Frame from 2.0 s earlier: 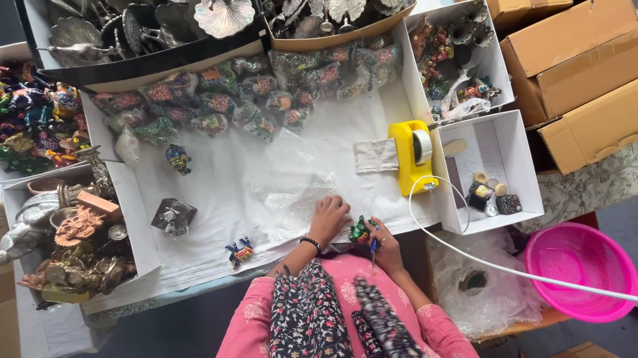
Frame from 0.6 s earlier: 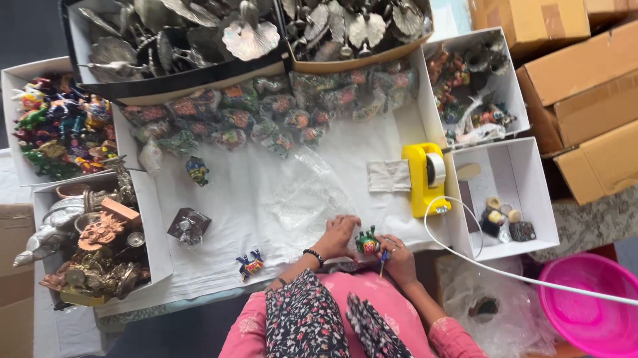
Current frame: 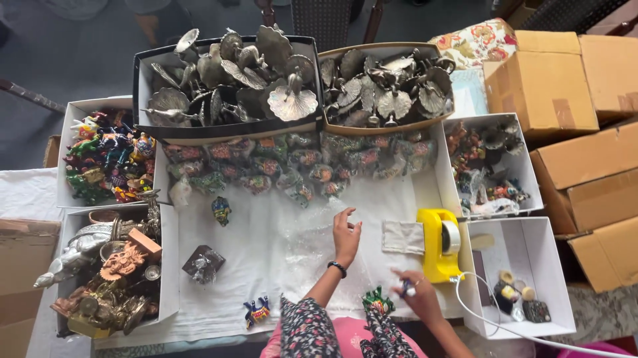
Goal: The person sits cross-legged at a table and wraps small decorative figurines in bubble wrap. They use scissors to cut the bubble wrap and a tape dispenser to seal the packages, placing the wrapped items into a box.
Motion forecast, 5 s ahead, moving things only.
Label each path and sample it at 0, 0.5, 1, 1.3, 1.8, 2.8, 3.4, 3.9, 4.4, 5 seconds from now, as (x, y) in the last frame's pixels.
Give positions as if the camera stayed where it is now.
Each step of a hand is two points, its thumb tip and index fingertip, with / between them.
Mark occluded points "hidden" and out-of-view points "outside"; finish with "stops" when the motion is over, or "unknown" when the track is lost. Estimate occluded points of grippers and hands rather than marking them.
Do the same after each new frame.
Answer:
blue-handled scissors: (406, 288) (324, 184) (390, 181) (383, 194) (376, 194) (374, 197) (383, 202) (391, 201) (383, 190) (403, 243)
clear bubble wrap sheet: (324, 254) (319, 238) (323, 242) (335, 245) (340, 246) (346, 246) (328, 243) (327, 244) (329, 255) (329, 255)
small bubble-wrapped figurine: (332, 188) (353, 182) (376, 175) (368, 198) (363, 199) (365, 205) (366, 205) (380, 190) (363, 196) (363, 196)
left hand: (361, 223)/(355, 210) (359, 219)/(358, 209) (362, 222)/(361, 204) (360, 221)/(359, 193) (350, 205)/(358, 183) (349, 204)/(363, 191) (367, 259)/(368, 236) (367, 260)/(368, 236) (366, 265)/(368, 241) (367, 308)/(370, 287)
right hand: (391, 289)/(394, 272) (333, 187)/(329, 175) (375, 180)/(387, 176) (368, 200)/(381, 198) (364, 202)/(380, 196) (362, 203)/(378, 200) (371, 198)/(383, 197) (384, 203)/(394, 192) (381, 198)/(392, 186) (399, 256)/(394, 232)

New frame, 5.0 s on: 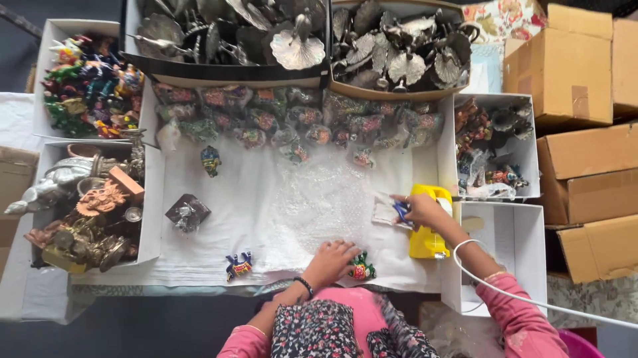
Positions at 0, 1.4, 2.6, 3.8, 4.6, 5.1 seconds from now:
blue-handled scissors: (399, 209) (393, 206) (370, 207) (367, 206) (340, 203) (340, 204)
clear bubble wrap sheet: (324, 214) (324, 214) (324, 214) (324, 214) (309, 219) (309, 218)
left hand: (353, 268)/(359, 248) (357, 276)/(368, 251) (374, 253)/(360, 228) (302, 211)/(293, 199) (287, 207)/(291, 189) (285, 208)/(288, 186)
right hand: (393, 222)/(391, 198) (392, 219)/(407, 212) (371, 224)/(376, 213) (364, 223)/(368, 208) (337, 220)/(342, 211) (341, 220)/(349, 211)

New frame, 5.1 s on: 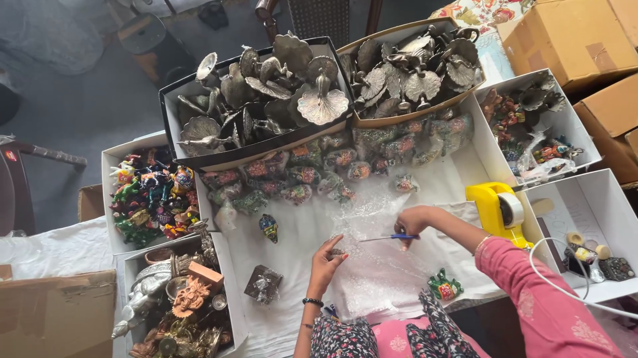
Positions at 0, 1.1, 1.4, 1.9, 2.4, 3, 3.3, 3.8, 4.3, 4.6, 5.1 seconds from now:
blue-handled scissors: (397, 237) (368, 243) (367, 244) (368, 243) (365, 246) (416, 232) (400, 255) (556, 190) (536, 208) stops
clear bubble wrap sheet: (374, 261) (376, 267) (376, 267) (377, 270) (377, 271) (383, 273) stops
small bubble wrap offcut: hidden hidden hidden hidden hidden (369, 218) (369, 218) (368, 213) (405, 213) (421, 237) (357, 252)
small bubble-wrapped figurine: (405, 184) (405, 184) (405, 184) (405, 184) (405, 184) (405, 184) (405, 184) (405, 184) (405, 184) (405, 184) (369, 191)
left hand: (347, 258)/(343, 235) (346, 260)/(340, 233) (346, 258)/(338, 231) (346, 257)/(338, 230) (345, 259)/(337, 231) (345, 259)/(331, 236) (396, 263)/(377, 238) (373, 254)/(370, 235) (405, 249)/(401, 229) (419, 276)/(419, 259) (387, 281)/(387, 273)
right hand: (405, 253)/(408, 241) (376, 262)/(376, 247) (373, 262)/(377, 248) (372, 261)/(377, 248) (368, 263)/(372, 249) (420, 247)/(418, 227) (407, 259)/(408, 250) (545, 184)/(551, 183) (432, 197)/(434, 180) (391, 188)/(389, 175) (378, 196)/(376, 189)

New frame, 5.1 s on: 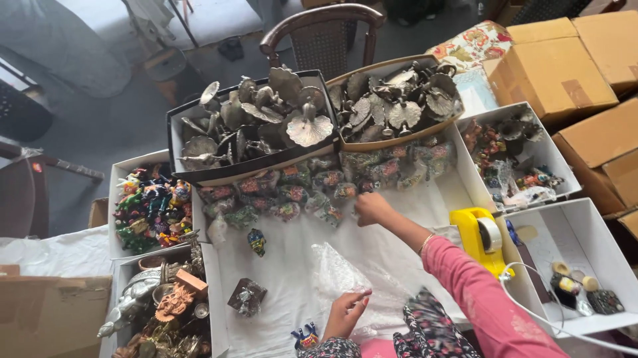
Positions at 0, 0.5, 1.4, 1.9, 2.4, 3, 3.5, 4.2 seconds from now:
green painted elephant figurine: (423, 311) (423, 311) (423, 311) (423, 311) (423, 311) (404, 302) (344, 296) (334, 276)
clear bubble wrap sheet: (374, 298) (374, 298) (374, 298) (374, 298) (374, 298) (362, 289) (340, 278) (316, 291)
small bubble wrap offcut: (336, 271) (331, 257) (503, 179) (512, 182) (501, 198) stops
left hand: (367, 303)/(368, 296) (354, 286)/(349, 272) unknown
right hand: (365, 219)/(364, 212) (348, 256)/(337, 243) (495, 189)/(497, 186) (515, 182)/(514, 182) (515, 184)/(528, 174) (402, 312)/(396, 289) (349, 286)/(338, 266) (339, 287)/(322, 264)

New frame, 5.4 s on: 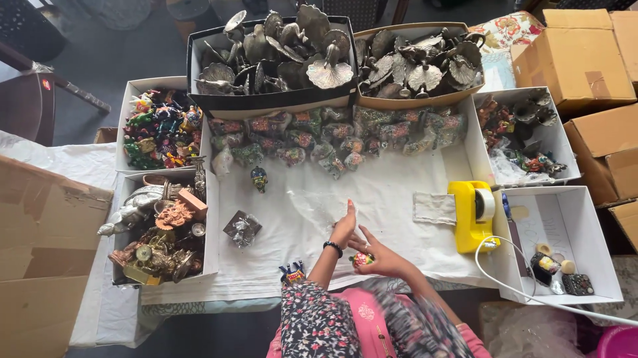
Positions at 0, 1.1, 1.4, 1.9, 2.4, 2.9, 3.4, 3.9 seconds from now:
green painted elephant figurine: (361, 260) (385, 219) (333, 221) (333, 222) (331, 220) (330, 213) stops
left hand: (348, 200)/(355, 221) (362, 242)/(367, 221) (365, 244)/(367, 227) (373, 245)/(362, 223) (381, 251)/(364, 224) (369, 262)/(364, 227) (337, 245)/(326, 236) (325, 234)/(320, 224)
right hand: (358, 269)/(347, 240) (385, 226)/(384, 206) (342, 223)/(315, 215) (350, 222)/(312, 220) (350, 215)/(313, 213) (371, 219)/(352, 220) (356, 202)/(354, 199) (346, 189)/(346, 186)

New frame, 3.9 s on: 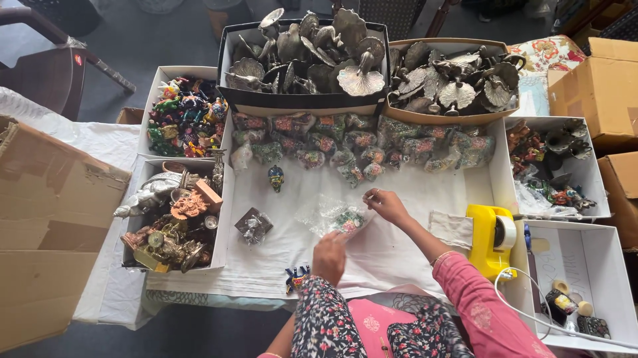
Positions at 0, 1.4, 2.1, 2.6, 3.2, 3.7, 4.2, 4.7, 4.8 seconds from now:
clear bubble wrap sheet: (341, 219) (331, 216) (338, 223) (337, 219) (344, 210) (358, 214) (349, 220) stops
left hand: (339, 245)/(335, 233) (353, 241)/(348, 219) (329, 200)/(313, 179) (329, 190)/(326, 189) (337, 191)/(335, 190) (358, 219)/(358, 216) (356, 232)/(355, 231) (342, 242)/(349, 235) (338, 245)/(345, 240)
right hand: (365, 201)/(365, 198) (350, 210)/(344, 198) (351, 235)/(350, 212) (352, 236)/(350, 216) (352, 235)/(342, 224) (358, 239)/(356, 222) (355, 224)/(374, 206) (371, 215)/(380, 202) (371, 217)/(379, 204)

